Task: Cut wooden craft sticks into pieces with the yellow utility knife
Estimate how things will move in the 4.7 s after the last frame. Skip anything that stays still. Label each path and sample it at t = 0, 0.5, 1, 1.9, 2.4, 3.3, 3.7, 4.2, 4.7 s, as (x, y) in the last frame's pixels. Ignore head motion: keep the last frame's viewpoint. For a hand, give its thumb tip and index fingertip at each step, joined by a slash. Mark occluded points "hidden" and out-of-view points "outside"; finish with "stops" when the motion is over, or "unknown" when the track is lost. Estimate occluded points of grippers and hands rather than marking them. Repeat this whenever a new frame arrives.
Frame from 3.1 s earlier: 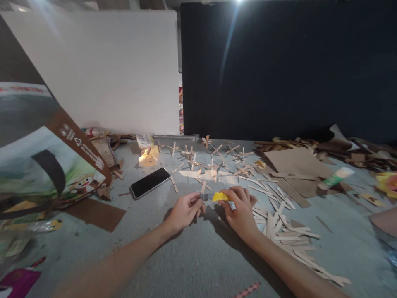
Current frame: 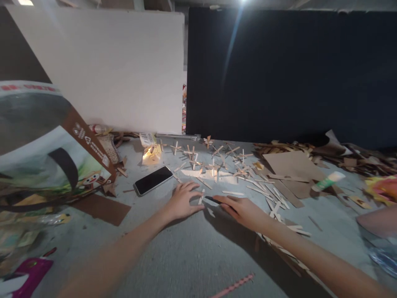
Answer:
right hand: (223, 205)/(213, 198) (222, 204)/(212, 197) (222, 206)/(212, 199) (220, 207)/(217, 205) (214, 203)/(219, 205) (213, 203)/(219, 205) (213, 204)/(218, 207) (213, 203)/(219, 206) (210, 203)/(216, 206)

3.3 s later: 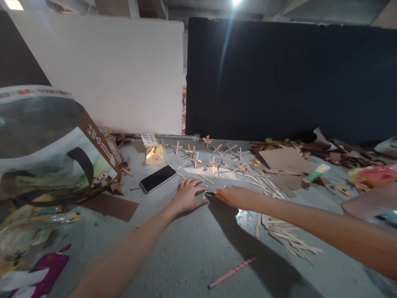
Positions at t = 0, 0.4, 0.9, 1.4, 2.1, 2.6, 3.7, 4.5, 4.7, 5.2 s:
wooden craft stick: (205, 194) (204, 194) (203, 193) (203, 192) (200, 187) (199, 188) (199, 188) stops
left hand: (208, 202)/(207, 189) (207, 202)/(208, 186) (207, 200)/(207, 186) (205, 203)/(206, 187) (200, 196)/(204, 178) (198, 195)/(203, 181) (198, 195)/(204, 183) (199, 195)/(205, 187) stops

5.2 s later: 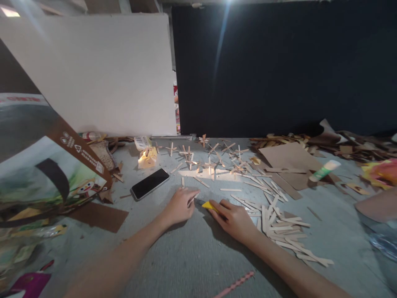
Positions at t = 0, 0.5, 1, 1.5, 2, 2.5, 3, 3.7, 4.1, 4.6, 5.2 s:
yellow utility knife: (208, 206) (209, 206) (209, 205) (209, 205) (209, 205) (209, 205) (209, 205) (210, 203) (216, 196) (215, 200) (214, 203)
wooden craft stick: (193, 197) (193, 197) (195, 196) (193, 196) (193, 196) (193, 197) (194, 197) (193, 197) (193, 187) (191, 186) (196, 188)
left hand: (193, 201)/(202, 192) (192, 201)/(201, 192) (192, 201)/(202, 193) (191, 201)/(201, 192) (192, 201)/(201, 192) (191, 200)/(201, 192) (192, 200)/(202, 192) (192, 201)/(203, 193) (192, 193)/(195, 182) (196, 190)/(195, 191) (201, 195)/(196, 198)
right hand: (212, 211)/(208, 204) (212, 210)/(209, 203) (212, 210)/(209, 204) (213, 209)/(209, 202) (213, 210)/(209, 203) (212, 210)/(209, 202) (212, 209)/(209, 202) (213, 209)/(209, 201) (221, 201)/(215, 196) (215, 204)/(211, 205) (212, 208)/(207, 205)

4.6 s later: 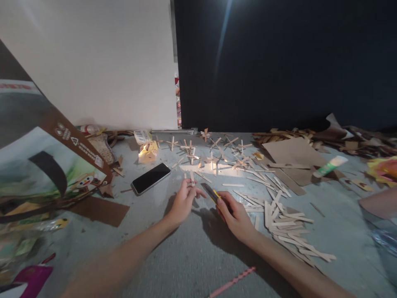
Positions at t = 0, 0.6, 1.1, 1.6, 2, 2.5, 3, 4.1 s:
wooden craft stick: (193, 181) (197, 183) (198, 183) (199, 183) stops
left hand: (198, 185)/(196, 186) (203, 190)/(198, 192) (204, 191)/(199, 193) (205, 191)/(201, 193) (199, 185)/(198, 192) stops
right hand: (217, 199)/(213, 200) (214, 203)/(208, 200) (212, 203)/(207, 204) (217, 193)/(216, 199) (220, 195)/(215, 192) (220, 197)/(211, 188) stops

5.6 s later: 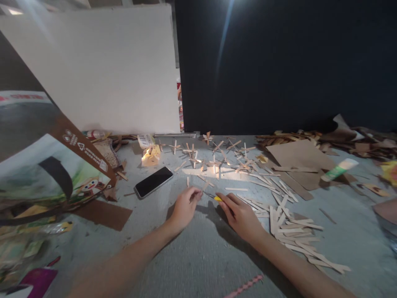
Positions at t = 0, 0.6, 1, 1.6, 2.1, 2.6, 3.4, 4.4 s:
yellow utility knife: (219, 199) (214, 203) (212, 205) stops
right hand: (222, 203)/(215, 195) (225, 213)/(212, 202) (218, 214)/(216, 214) (217, 211)/(217, 215) (220, 213)/(216, 214) (218, 213)/(217, 214) (215, 210)/(217, 214) (213, 210)/(216, 216)

